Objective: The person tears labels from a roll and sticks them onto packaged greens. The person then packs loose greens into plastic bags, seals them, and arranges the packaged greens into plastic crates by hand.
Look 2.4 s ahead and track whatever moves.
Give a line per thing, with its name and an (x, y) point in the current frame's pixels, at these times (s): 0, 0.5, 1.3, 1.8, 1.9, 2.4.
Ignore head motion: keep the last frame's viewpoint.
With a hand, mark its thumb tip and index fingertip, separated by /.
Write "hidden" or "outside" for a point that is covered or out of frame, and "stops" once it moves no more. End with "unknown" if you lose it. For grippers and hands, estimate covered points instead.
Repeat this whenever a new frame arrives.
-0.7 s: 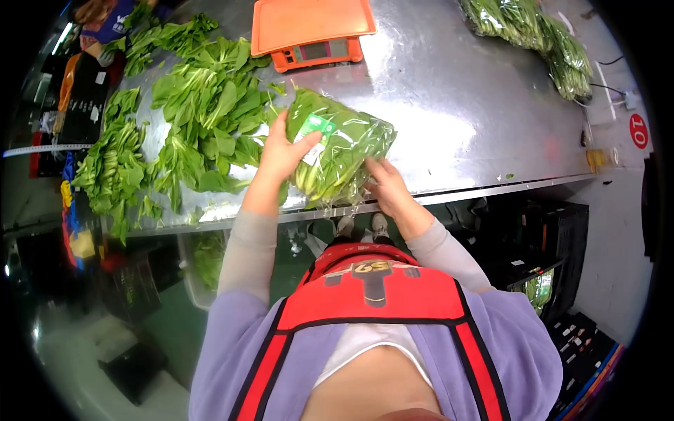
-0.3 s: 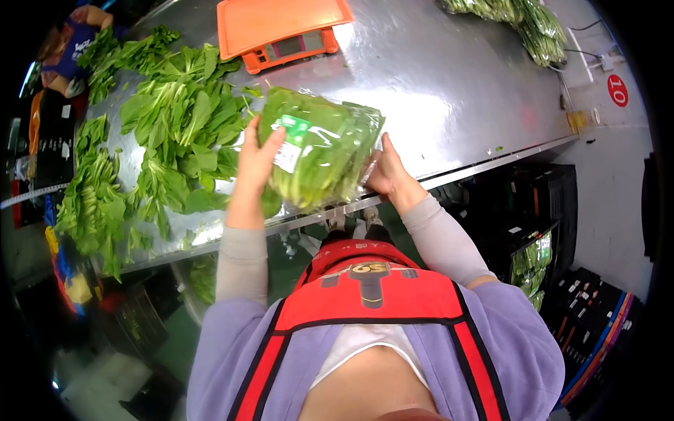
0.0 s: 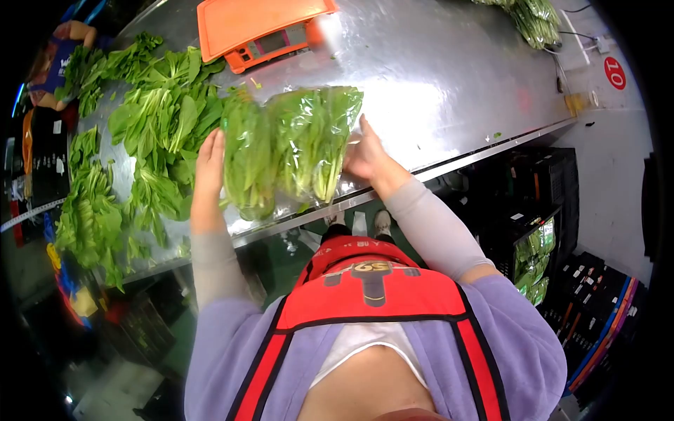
stack of bagged leafy greens: (290, 147) (329, 160) (549, 272) (527, 264) stops
left hand: (219, 134)/(217, 131) (246, 142)/(236, 130) (572, 264)/(577, 248) (536, 260)/(545, 249) (531, 258)/(540, 247) (534, 259)/(540, 243)
right hand: (358, 114)/(322, 126) (357, 142)/(331, 139) (545, 272)/(548, 260) (515, 286)/(512, 285) (519, 284)/(514, 281) (532, 272)/(525, 267)

